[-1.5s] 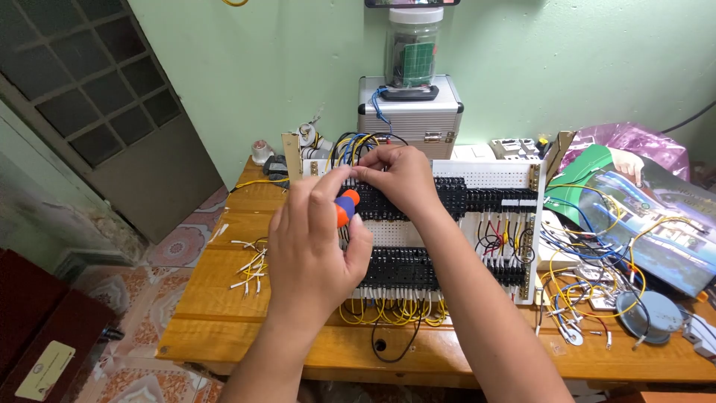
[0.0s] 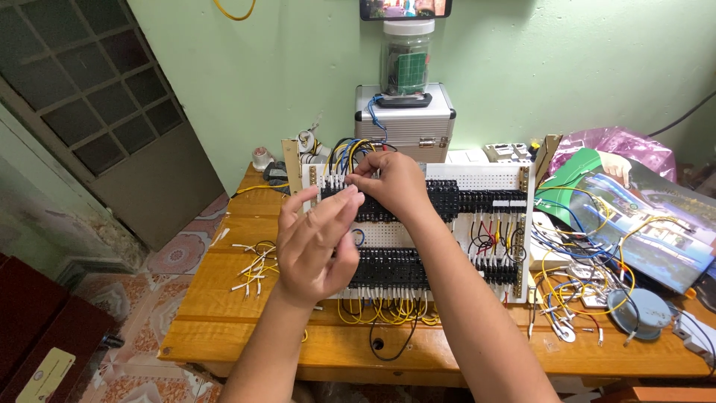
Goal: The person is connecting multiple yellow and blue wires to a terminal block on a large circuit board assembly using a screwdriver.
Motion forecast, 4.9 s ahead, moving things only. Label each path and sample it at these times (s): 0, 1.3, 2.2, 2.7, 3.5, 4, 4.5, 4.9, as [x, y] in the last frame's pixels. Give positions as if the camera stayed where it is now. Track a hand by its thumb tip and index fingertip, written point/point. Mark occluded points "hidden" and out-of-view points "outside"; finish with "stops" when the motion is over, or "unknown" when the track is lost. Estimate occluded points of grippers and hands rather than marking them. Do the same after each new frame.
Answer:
orange and blue screwdriver: hidden [350, 215] [347, 217] [347, 209] [342, 229] [349, 222] [350, 219] [346, 210]
black jumper wire: [374, 141] [374, 140] [373, 142] [372, 141] [370, 137] [374, 136] [378, 126] [378, 135]
left hand: [348, 235]/[367, 211] [341, 232]/[355, 199] [355, 234]/[377, 216] [358, 228]/[371, 209] [356, 238]/[364, 209] [352, 235]/[386, 212] [352, 232]/[384, 212] [356, 231]/[361, 214]
right hand: [352, 179]/[355, 175] [352, 179]/[355, 175] [350, 180]/[355, 176] [349, 180]/[354, 176] [387, 181]/[385, 177] [395, 173]/[394, 155] [390, 154]/[393, 145] [391, 167]/[392, 157]

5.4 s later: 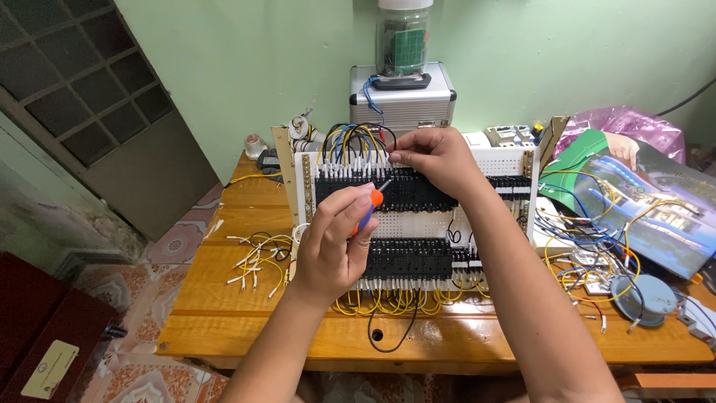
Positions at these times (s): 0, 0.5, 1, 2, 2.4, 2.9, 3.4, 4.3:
orange and blue screwdriver: [368, 209] [371, 209] [357, 204] [388, 201] [386, 200] [394, 213] [389, 202] [390, 219]
left hand: [373, 222]/[372, 198] [376, 219]/[376, 194] [360, 216]/[356, 193] [394, 218]/[421, 194] [401, 213]/[422, 184] [403, 228]/[414, 180] [402, 224]/[414, 190] [403, 222]/[395, 190]

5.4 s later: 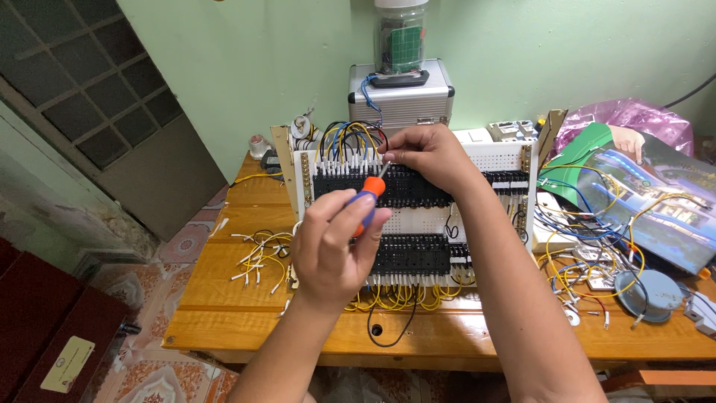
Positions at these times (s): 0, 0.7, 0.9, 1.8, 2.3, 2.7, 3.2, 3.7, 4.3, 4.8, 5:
orange and blue screwdriver: [367, 197] [364, 199] [368, 199] [367, 198] [362, 196] [357, 199] [360, 199] [375, 200] [388, 207] [388, 201] [386, 210]
left hand: [384, 218]/[369, 200] [377, 206]/[364, 186] [378, 206]/[368, 183] [377, 206]/[368, 183] [370, 207]/[353, 179] [369, 208]/[352, 190] [371, 208]/[356, 188] [386, 211]/[377, 189] [392, 230]/[415, 211] [390, 235]/[405, 215] [397, 233]/[410, 221]

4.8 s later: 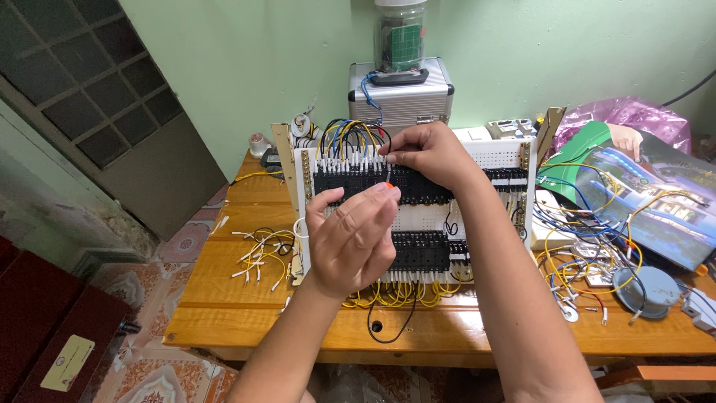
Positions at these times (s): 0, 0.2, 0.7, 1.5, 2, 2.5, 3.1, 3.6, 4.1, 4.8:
left hand: [390, 229]/[405, 209] [398, 228]/[410, 216] [401, 225]/[409, 209] [378, 226]/[401, 201] [391, 223]/[406, 210] [402, 228]/[410, 215] [403, 226]/[424, 216] [400, 226]/[422, 215] [398, 229]/[420, 215] [398, 228]/[413, 227]

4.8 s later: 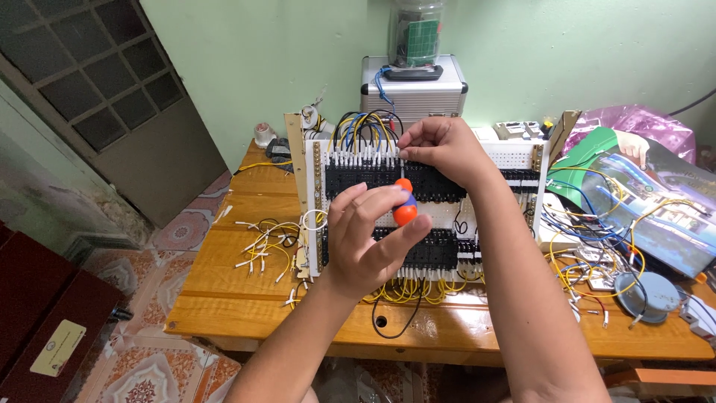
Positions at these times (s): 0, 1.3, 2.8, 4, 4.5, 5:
orange and blue screwdriver: [405, 198] [415, 200] [408, 199] outside hidden hidden
left hand: [415, 223]/[436, 222] [418, 220]/[444, 202] [414, 221]/[435, 213] outside unknown
right hand: [400, 157]/[399, 143] [400, 158]/[397, 143] [399, 157]/[401, 142] [380, 154]/[382, 129] [279, 243]/[269, 238] [288, 235]/[282, 234]

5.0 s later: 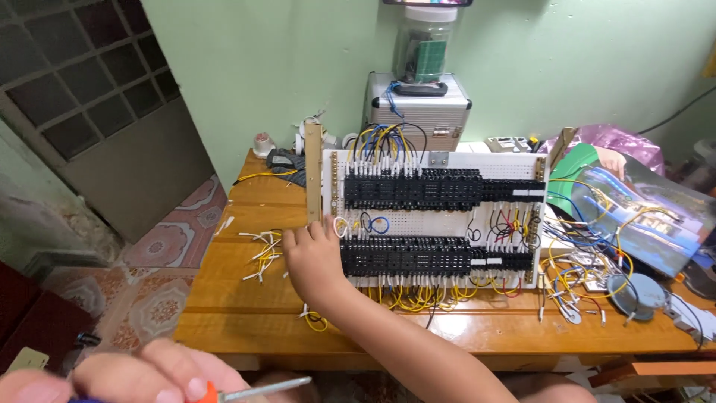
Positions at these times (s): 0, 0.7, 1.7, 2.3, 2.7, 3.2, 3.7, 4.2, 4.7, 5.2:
orange and blue screwdriver: hidden [382, 265] [389, 256] [412, 264] [446, 303] [424, 268] [424, 265] [419, 261] [409, 260] [420, 263]
yellow jumper wire with white ends: hidden [441, 270] [471, 253] [465, 233] [481, 248] [481, 232] [482, 236] [493, 231] [482, 238] [492, 246]
right hand: [300, 246]/[295, 246] [444, 279]/[433, 269] [469, 298]/[471, 275] [462, 277]/[473, 245] [503, 260]/[531, 237] [484, 273]/[500, 239] [513, 261]/[515, 228] [490, 270]/[482, 263] [490, 275]/[483, 272] [450, 251]/[446, 246]

